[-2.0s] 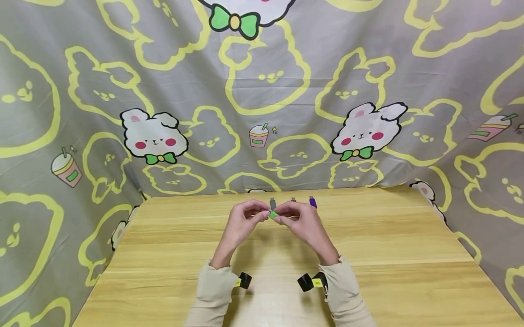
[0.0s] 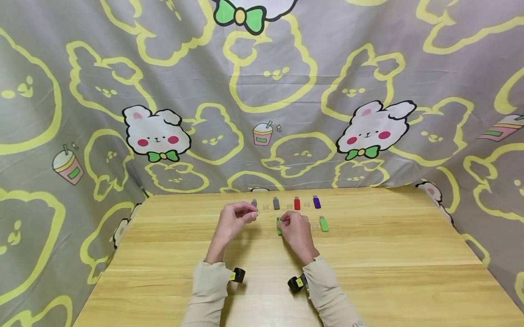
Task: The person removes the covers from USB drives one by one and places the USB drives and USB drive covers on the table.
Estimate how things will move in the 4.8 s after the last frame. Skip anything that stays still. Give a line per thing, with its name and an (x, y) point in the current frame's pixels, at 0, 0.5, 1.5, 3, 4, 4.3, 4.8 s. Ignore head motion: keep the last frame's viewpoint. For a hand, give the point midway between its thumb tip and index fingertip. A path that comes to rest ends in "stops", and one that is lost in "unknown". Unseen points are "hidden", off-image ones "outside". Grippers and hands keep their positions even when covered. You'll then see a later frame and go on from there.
clear USB cover: (255, 213) (260, 223) (271, 232) stops
purple USB drive: hidden hidden (216, 275) (216, 275) (234, 250) (252, 230) (270, 213)
clear USB cover: hidden hidden (213, 266) (213, 266) (227, 249) (245, 229) (264, 209)
left hand: (257, 214) (261, 221) (274, 232) (176, 211) (199, 202) (225, 202) (261, 208)
right hand: (280, 224) (281, 225) (295, 213) (219, 258) (231, 255) (249, 234) (270, 214)

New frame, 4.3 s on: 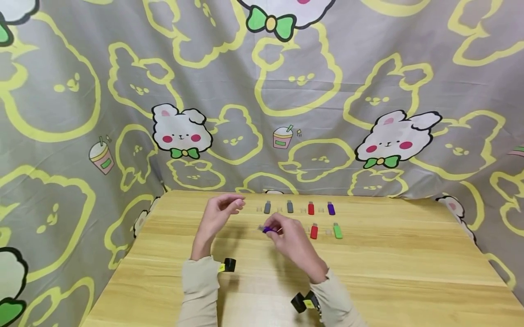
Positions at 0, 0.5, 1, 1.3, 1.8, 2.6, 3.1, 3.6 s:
purple USB drive: (268, 230) (287, 214) (289, 214) (290, 214) (297, 215) (272, 226) (268, 231) (269, 234)
clear USB cover: (261, 228) (281, 210) (284, 210) (285, 210) (267, 203) (248, 203) (247, 211) (249, 221)
left hand: (243, 200) (279, 209) (286, 212) (286, 212) (270, 204) (248, 204) (247, 211) (249, 218)
right hand: (265, 233) (288, 215) (289, 216) (290, 216) (297, 218) (273, 223) (269, 231) (270, 229)

